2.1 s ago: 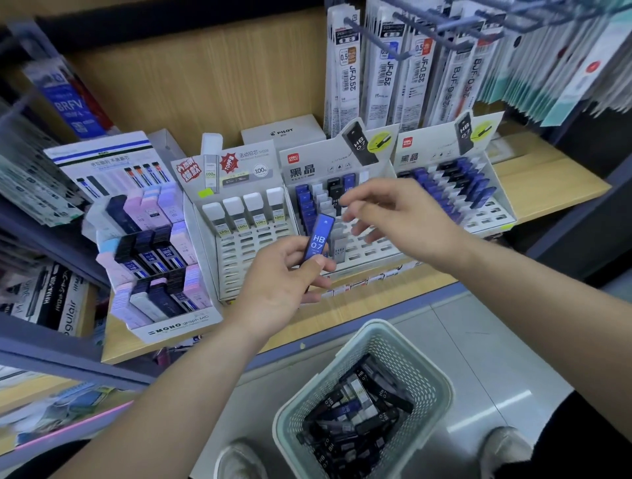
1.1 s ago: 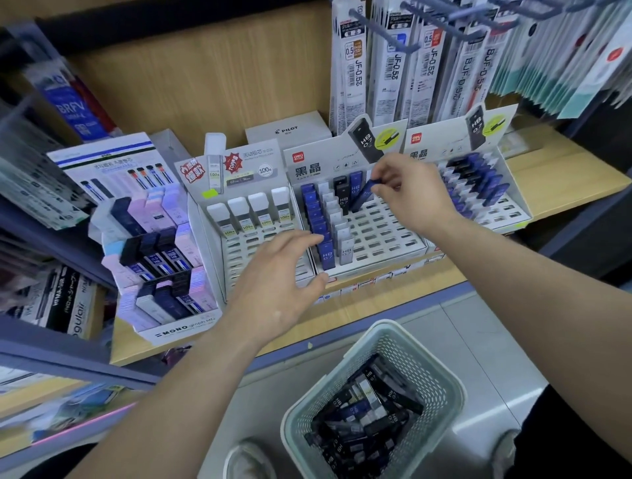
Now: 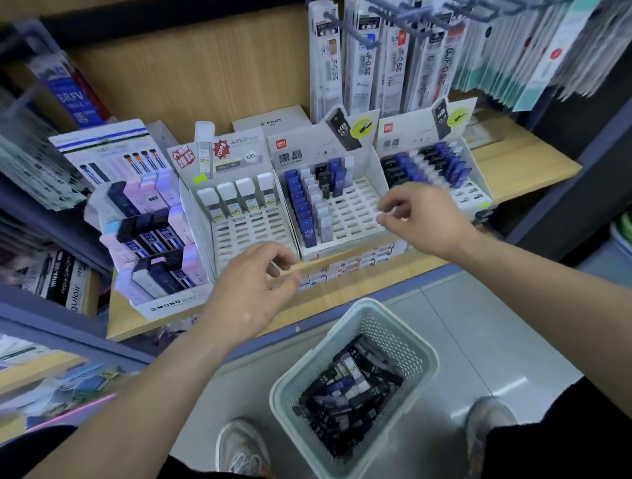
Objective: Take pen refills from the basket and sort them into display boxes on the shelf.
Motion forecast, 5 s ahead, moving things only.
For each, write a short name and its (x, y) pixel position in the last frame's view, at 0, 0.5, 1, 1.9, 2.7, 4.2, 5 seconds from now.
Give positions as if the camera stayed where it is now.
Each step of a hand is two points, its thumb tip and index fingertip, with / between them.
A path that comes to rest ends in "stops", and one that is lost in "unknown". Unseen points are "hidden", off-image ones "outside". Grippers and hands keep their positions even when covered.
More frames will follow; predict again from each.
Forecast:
bunch of pencil lead cases: hidden hidden hidden hidden (360, 394) (351, 364) (340, 337)
left hand: (297, 276)/(297, 266) (347, 397)/(337, 372) (353, 429)/(354, 419) (370, 424)/(356, 402) (384, 407)/(369, 388) (366, 360)/(365, 354) (349, 325)/(353, 325)
right hand: (377, 217)/(381, 214) (408, 337)/(412, 324) (411, 337)/(415, 343) (409, 336)/(414, 342) (409, 336)/(415, 343) (377, 338)/(375, 339) (358, 401)/(360, 407)

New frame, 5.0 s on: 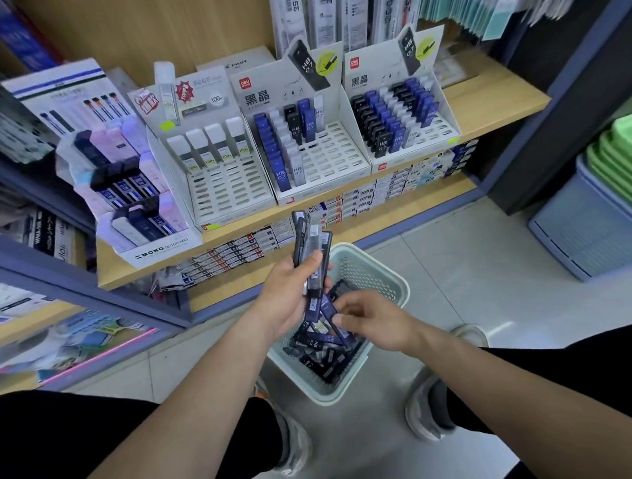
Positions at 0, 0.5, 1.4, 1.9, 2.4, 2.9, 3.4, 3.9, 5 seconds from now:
bunch of pencil lead cases: (313, 265) (313, 247) (285, 207) (280, 183) (277, 182) (274, 182) (282, 192) (283, 191) (333, 159)
blue pencil lead case: (331, 314) (361, 237) (348, 186) (314, 115) (308, 123) hidden hidden hidden (312, 120)
black pencil lead case: hidden hidden hidden hidden hidden hidden (270, 170) (286, 125) (422, 95)
black pencil lead case: hidden hidden hidden hidden hidden hidden hidden (268, 162) (323, 129)
left hand: (320, 253)/(324, 254) (321, 243)/(324, 242) (294, 205)/(295, 200) (288, 184)/(286, 175) (287, 188)/(285, 176) (284, 186)/(280, 177) (293, 190)/(290, 182) (293, 191)/(291, 182) (344, 156)/(344, 149)
right hand: (333, 320)/(334, 324) (354, 241)/(346, 247) (350, 166)/(350, 153) (326, 108)/(325, 100) (320, 115)/(313, 111) (276, 113)/(278, 119) (272, 165)/(271, 146) (290, 106)/(297, 95) (430, 86)/(434, 68)

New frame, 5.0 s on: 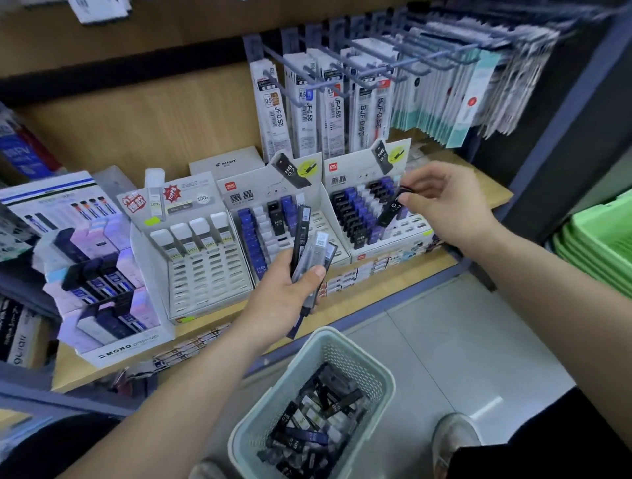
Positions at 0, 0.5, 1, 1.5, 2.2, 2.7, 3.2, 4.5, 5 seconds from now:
bunch of pencil lead cases: (310, 265) (336, 242) (331, 242) (327, 243) (320, 251) (310, 261) (249, 272) (247, 257) (249, 253)
black pencil lead case: (394, 206) (411, 199) (396, 204) hidden hidden hidden hidden hidden hidden
black pencil lead case: (300, 237) (329, 217) (324, 217) (319, 219) (316, 226) (316, 204) (285, 220) hidden hidden
left hand: (321, 262)/(321, 255) (345, 243)/(346, 235) (338, 242)/(340, 230) (335, 243)/(336, 233) (328, 253)/(326, 232) (317, 261)/(319, 249) (256, 273)/(259, 259) (258, 246)/(258, 240) (274, 258)/(258, 238)
right hand: (400, 198)/(403, 186) (420, 194)/(418, 188) (403, 204)/(395, 200) (373, 190)/(368, 187) (331, 197)/(325, 193) (333, 189)/(328, 174) (296, 213)/(286, 208) (266, 219)/(275, 215) (272, 220)/(278, 213)

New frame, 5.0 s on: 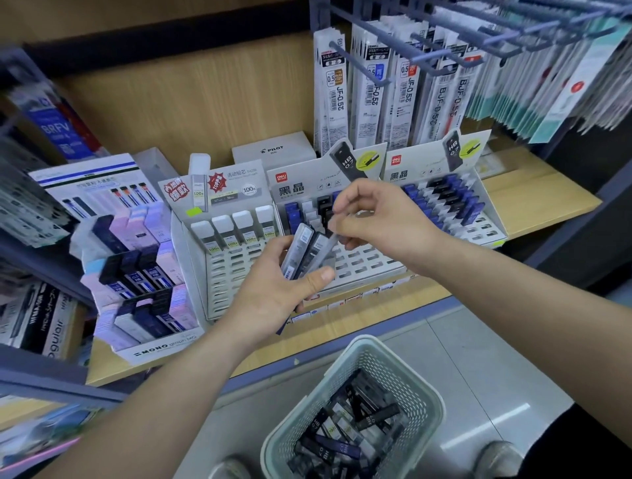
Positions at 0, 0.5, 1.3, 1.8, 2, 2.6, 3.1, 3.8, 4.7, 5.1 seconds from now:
bunch of pencil lead cases: (301, 259) (297, 261) (318, 245) (312, 243) (308, 244) (308, 247) (308, 253) (304, 250) (307, 251) (275, 255)
translucent grey pencil lead case: (321, 253) (333, 218) (368, 203) (365, 211) (358, 208) hidden hidden hidden hidden hidden
black pencil lead case: (310, 253) (311, 257) (327, 244) (323, 242) (319, 242) (319, 252) (337, 242) (327, 230) (309, 238) (274, 240)
translucent grey pencil lead case: (296, 250) (291, 250) (311, 238) (306, 236) (302, 237) (305, 239) (310, 238) (305, 231) (336, 218) (369, 203)
blue pencil lead case: hidden hidden hidden hidden hidden hidden (299, 297) (300, 277) (298, 289) (274, 273)
left hand: (331, 268)/(311, 241) (314, 263)/(308, 244) (332, 251)/(326, 229) (329, 250)/(322, 230) (323, 250)/(316, 231) (328, 251)/(321, 232) (320, 242)/(324, 234) (316, 241)/(318, 223) (326, 252)/(321, 230) (283, 253)/(294, 240)
right hand: (330, 223)/(337, 215) (346, 208)/(357, 184) (383, 193)/(378, 187) (375, 202)/(367, 202) (365, 199)/(355, 195) (320, 233)/(325, 221) (338, 203)/(351, 208) (337, 208)/(338, 218) (357, 198)/(357, 187) (378, 180)/(376, 170)

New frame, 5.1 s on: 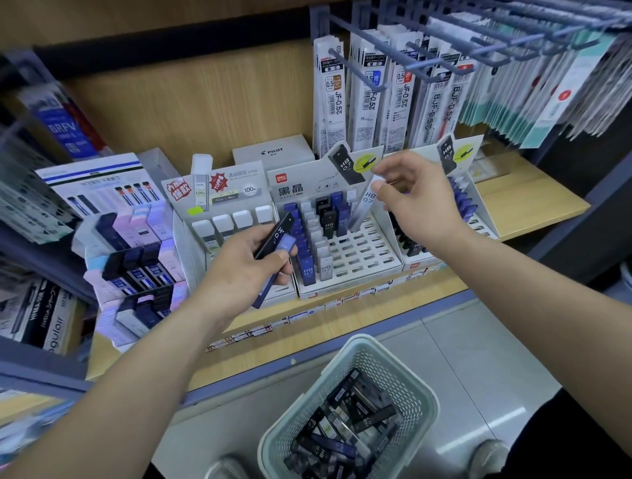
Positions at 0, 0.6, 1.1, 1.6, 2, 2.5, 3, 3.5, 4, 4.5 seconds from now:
bunch of pencil lead cases: (275, 253) (275, 246) (281, 242) hidden hidden hidden hidden hidden hidden hidden
black pencil lead case: (274, 238) (273, 243) (278, 235) (301, 235) (302, 241) (298, 244) (294, 241) (306, 236) (353, 205) (339, 227)
translucent grey pencil lead case: (365, 203) (362, 217) hidden hidden hidden hidden hidden hidden hidden hidden
blue pencil lead case: (274, 271) (280, 258) (284, 253) (314, 240) (323, 235) (358, 214) (346, 226) stops
left hand: (282, 251)/(293, 239) (282, 250)/(285, 235) (285, 250)/(295, 234) (300, 241)/(313, 232) (309, 244)/(323, 236) (296, 248)/(307, 245) (289, 252)/(297, 239) (302, 249)/(306, 238) (313, 260)/(307, 234) (316, 272)/(312, 239)
right hand: (374, 181)/(372, 172) (371, 205)/(366, 200) (341, 202)/(338, 200) (331, 218)/(333, 217) (339, 214)/(337, 200) (369, 203)/(365, 193) (353, 220)/(343, 217) (307, 224)/(304, 215) (365, 186)/(363, 177) (341, 220)/(336, 214)

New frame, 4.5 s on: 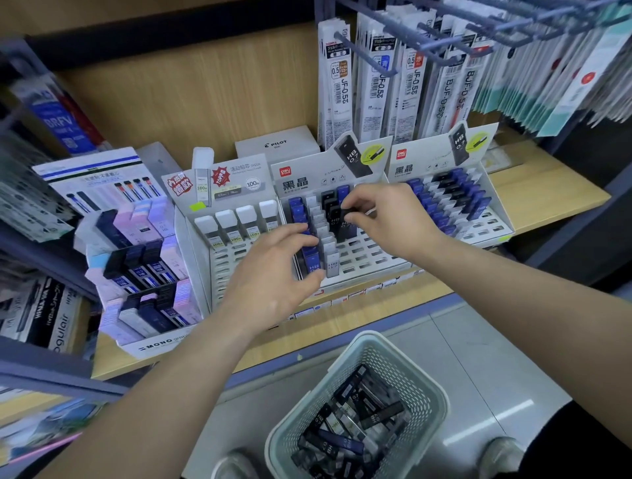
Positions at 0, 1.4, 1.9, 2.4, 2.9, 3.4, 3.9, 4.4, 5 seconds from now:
pale green plastic basket: (357, 413) (357, 413) (350, 432) (346, 430) stops
left hand: (323, 269)/(318, 235) (335, 382)/(332, 366) (370, 418)/(350, 379) (380, 417)/(363, 382) (372, 415)/(363, 387) (382, 430)/(379, 380) (383, 428)/(379, 389) (384, 430)/(380, 396) (381, 432)/(378, 408)
right hand: (349, 215)/(343, 208) (401, 312)/(397, 296) (414, 377)/(416, 372) (412, 368)/(418, 379) stops

